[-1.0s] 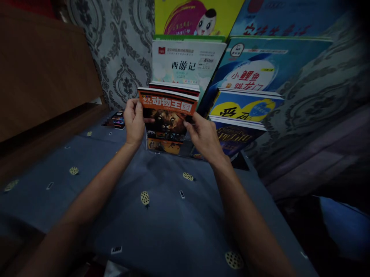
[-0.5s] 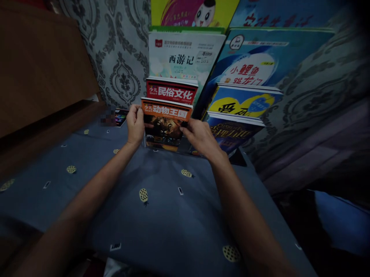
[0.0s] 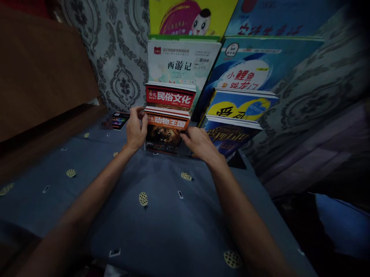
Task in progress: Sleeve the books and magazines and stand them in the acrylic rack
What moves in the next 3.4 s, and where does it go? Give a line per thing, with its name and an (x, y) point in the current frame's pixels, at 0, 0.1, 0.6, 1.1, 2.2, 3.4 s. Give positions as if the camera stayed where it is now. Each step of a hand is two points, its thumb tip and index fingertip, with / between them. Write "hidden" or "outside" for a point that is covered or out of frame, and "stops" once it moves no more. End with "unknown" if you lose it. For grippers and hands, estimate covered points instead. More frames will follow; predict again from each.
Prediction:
left hand: (146, 114)/(144, 109) (147, 115)/(146, 111) (148, 117)/(148, 123) (147, 117)/(148, 123) (148, 118)/(145, 123) (128, 130)/(127, 127)
right hand: (182, 135)/(181, 137) (181, 134)/(181, 136) (180, 135)/(179, 138) (181, 135)/(180, 135) (180, 135)/(181, 137) (178, 141)/(181, 150)

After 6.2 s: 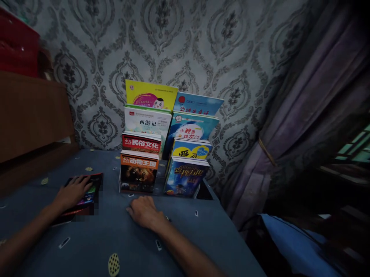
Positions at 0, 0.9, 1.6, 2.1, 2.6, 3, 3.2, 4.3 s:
red and black landmarks book: hidden (97, 269) (120, 261) (121, 261) (121, 259) (122, 250) (120, 251) (124, 254)
right hand: (127, 209)/(132, 210) (143, 218)/(138, 219) (151, 215)/(142, 209) (151, 212)/(144, 207) (152, 212)/(144, 207) (152, 213)/(144, 209) (153, 213)/(144, 209) (163, 247)/(153, 242)

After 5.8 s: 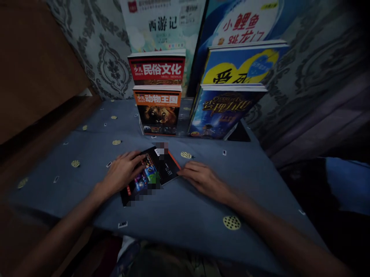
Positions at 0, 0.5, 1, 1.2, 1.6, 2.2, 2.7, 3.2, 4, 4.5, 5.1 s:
red and black landmarks book: (147, 174) (157, 168) (154, 170) (153, 171) (153, 169) (154, 170) (153, 171) (153, 170) (141, 167) stops
left hand: (144, 164)/(146, 156) (148, 165)/(146, 158) (158, 200)/(162, 183) (158, 198)/(163, 186) (156, 197)/(163, 188) (158, 194)/(163, 188) (159, 196)/(163, 189) (148, 188)/(152, 174) (155, 199)/(154, 179) (153, 193)/(155, 179) (154, 198)/(155, 176)
right hand: (183, 174)/(175, 175) (181, 146)/(173, 148) (182, 172)/(168, 167) (180, 190)/(163, 183) (180, 191)/(164, 186) (178, 192)/(163, 186) (172, 201)/(160, 194) (167, 202)/(160, 200) (176, 162)/(165, 159) (170, 197)/(152, 193) (171, 170)/(161, 164)

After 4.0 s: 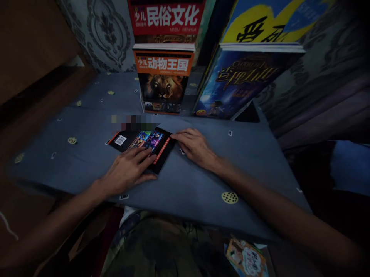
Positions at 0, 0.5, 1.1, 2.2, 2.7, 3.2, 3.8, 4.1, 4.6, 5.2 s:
red and black landmarks book: (142, 145) (143, 145) (140, 144) (141, 191) (153, 183) (147, 154) (149, 151) (149, 151) (147, 149) (146, 149)
left hand: (156, 175)/(155, 157) (155, 170)/(156, 157) (155, 175)/(157, 155) (130, 203)/(141, 185) (104, 201)/(122, 178) (146, 129)/(143, 127) (175, 154)/(167, 143) (173, 154)/(169, 144) (174, 152)/(168, 146) (174, 150)/(166, 147)
right hand: (180, 141)/(167, 138) (172, 174)/(154, 170) (174, 148)/(164, 142) (175, 219)/(169, 199) (189, 201)/(183, 187) (167, 153)/(175, 144) (178, 143)/(184, 138) (183, 143)/(183, 138) (185, 144)/(183, 143) (186, 143)/(185, 139)

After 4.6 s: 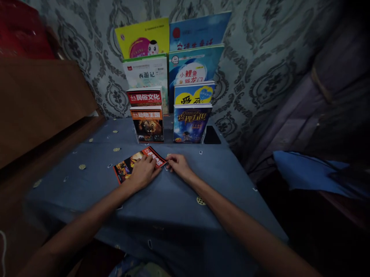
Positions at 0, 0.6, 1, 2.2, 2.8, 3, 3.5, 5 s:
red and black landmarks book: (139, 167) (139, 167) (140, 166) (138, 165) (138, 167) (137, 167) (145, 164) (144, 159)
left hand: (159, 168)/(155, 165) (159, 166)/(154, 166) (159, 165)/(154, 167) (154, 163)/(153, 162) (152, 159)/(152, 154) (149, 155)/(148, 152) (144, 150)/(141, 149) (150, 176)/(153, 173)
right hand: (167, 162)/(165, 161) (167, 161)/(165, 158) (169, 161)/(167, 157) (166, 167)/(159, 165) (164, 167)/(157, 163) (162, 165)/(156, 157) (157, 153)/(154, 149) (156, 170)/(152, 166)

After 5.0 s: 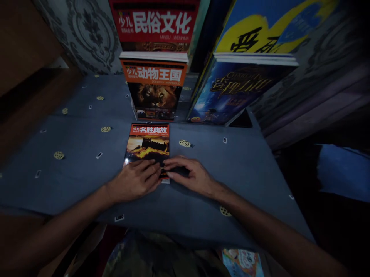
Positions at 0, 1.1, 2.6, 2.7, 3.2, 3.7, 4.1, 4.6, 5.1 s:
left hand: (158, 178)/(162, 172) (138, 181)/(141, 171) (149, 151)/(148, 133) (149, 151)/(148, 133) (149, 150)/(147, 134) (149, 149)/(148, 134) (147, 146)/(147, 133) (132, 131)/(134, 127) (137, 131)/(141, 130)
right hand: (168, 172)/(162, 164) (163, 185)/(160, 183) (162, 146)/(160, 132) (162, 147)/(160, 132) (160, 155)/(158, 135) (162, 172)/(157, 143) (163, 172)/(158, 143) (163, 173)/(159, 142) (164, 174)/(160, 139)

